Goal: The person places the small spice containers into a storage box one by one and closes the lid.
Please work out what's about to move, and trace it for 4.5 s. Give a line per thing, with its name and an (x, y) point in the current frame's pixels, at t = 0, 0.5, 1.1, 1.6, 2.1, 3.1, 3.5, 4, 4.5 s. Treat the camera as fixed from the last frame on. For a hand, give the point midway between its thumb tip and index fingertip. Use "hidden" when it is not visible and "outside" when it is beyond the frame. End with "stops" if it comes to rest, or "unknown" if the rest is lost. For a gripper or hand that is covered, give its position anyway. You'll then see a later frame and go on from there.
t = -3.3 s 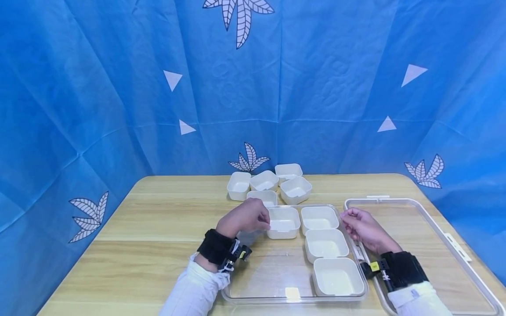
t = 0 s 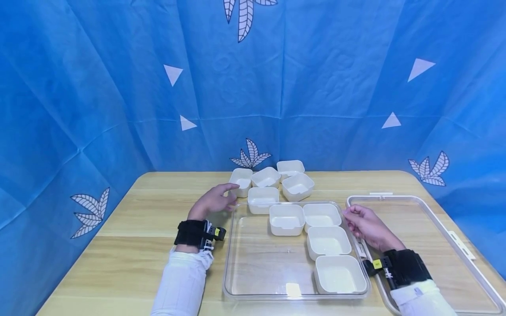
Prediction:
small white square container: (240, 182) (233, 191) (231, 192) (232, 191) (231, 188) (233, 181) (238, 182) (245, 185) (251, 190)
left hand: (232, 191) (222, 192) (220, 201) (220, 201) (220, 198) (222, 191) (226, 193) (231, 195) (236, 202)

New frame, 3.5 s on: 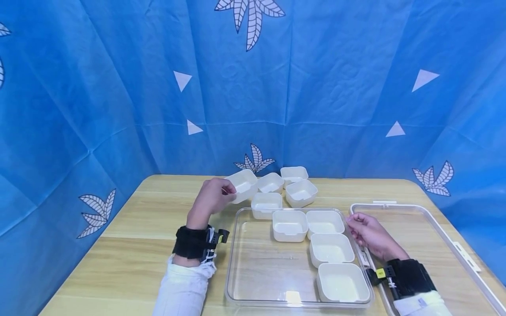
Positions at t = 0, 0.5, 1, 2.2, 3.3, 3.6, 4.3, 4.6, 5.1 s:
small white square container: (243, 185) (250, 189) (256, 194) (275, 212) (288, 233) (292, 243) (292, 249) stops
left hand: (230, 196) (235, 199) (241, 206) (257, 224) (268, 246) (270, 252) (272, 257) (272, 261) (274, 262)

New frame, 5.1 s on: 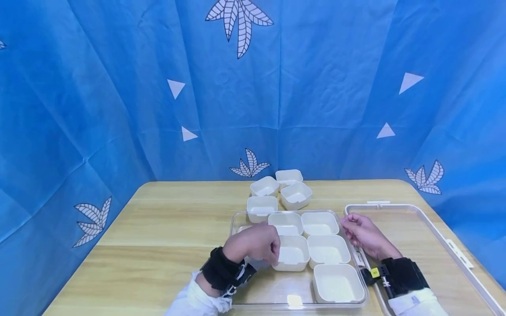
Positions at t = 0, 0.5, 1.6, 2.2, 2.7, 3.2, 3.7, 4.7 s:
left hand: (269, 265) (269, 261) (217, 202) (232, 215) stops
right hand: (336, 223) (335, 224) (335, 224) (335, 224) (337, 222) (334, 205) (318, 190) (300, 188)

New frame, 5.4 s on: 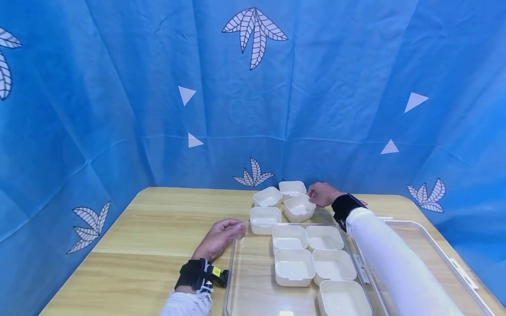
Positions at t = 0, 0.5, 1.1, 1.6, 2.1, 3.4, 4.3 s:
small white square container: (300, 208) (301, 206) (303, 206) (305, 203) (309, 202) (308, 205) (308, 208)
right hand: (304, 200) (307, 198) (309, 198) (312, 197) (316, 195) (316, 195) (318, 200)

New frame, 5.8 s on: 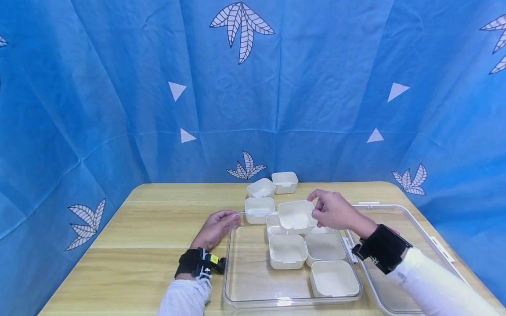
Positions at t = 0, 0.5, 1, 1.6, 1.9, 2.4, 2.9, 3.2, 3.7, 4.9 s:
small white square container: (297, 216) (297, 223) (298, 235) (300, 248) (300, 258) (300, 268) (295, 271) (294, 274) (293, 278) (294, 280)
right hand: (307, 208) (307, 214) (309, 225) (311, 237) (311, 246) (309, 254) (304, 257) (302, 261) (299, 267) (321, 237)

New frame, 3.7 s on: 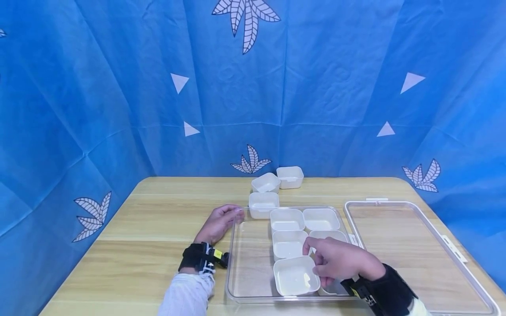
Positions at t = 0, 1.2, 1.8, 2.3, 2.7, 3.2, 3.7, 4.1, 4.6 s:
small white square container: (263, 205) (263, 205) (263, 205) (263, 205) (264, 204) (261, 204) (253, 204) (249, 204) (247, 203)
left hand: (235, 210) (236, 210) (236, 209) (239, 205) (245, 205) (244, 206) (234, 205) (232, 211) (230, 210)
right hand: (303, 265) (326, 236) (364, 232) (406, 201) (373, 204) (352, 214) (348, 217) stops

